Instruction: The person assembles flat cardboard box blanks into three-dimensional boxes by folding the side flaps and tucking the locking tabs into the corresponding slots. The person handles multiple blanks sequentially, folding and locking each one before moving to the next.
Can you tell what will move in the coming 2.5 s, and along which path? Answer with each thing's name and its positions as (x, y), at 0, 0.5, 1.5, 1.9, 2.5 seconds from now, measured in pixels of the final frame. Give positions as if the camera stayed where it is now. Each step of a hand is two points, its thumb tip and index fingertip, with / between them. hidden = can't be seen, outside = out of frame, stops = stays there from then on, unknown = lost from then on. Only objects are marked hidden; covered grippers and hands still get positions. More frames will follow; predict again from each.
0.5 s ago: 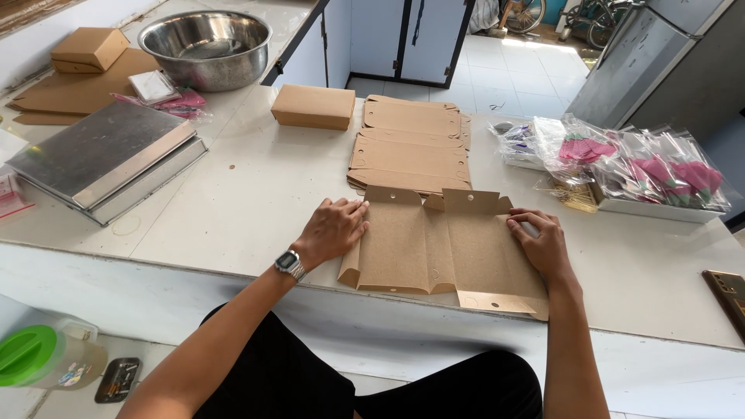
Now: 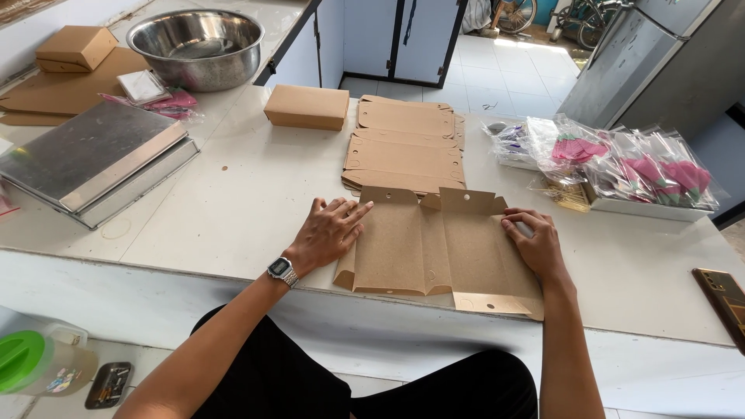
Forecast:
brown cardboard box blank: (436, 247) (420, 242) (390, 212) (381, 207) (359, 214)
left hand: (361, 225)/(372, 207) (340, 174)/(333, 147) (383, 264)/(389, 262) (381, 270)/(393, 267) (416, 261)/(426, 246)
right hand: (504, 220)/(502, 217) (502, 222)/(508, 205) (402, 312)/(405, 279) (425, 278)/(423, 277) (418, 264)/(415, 249)

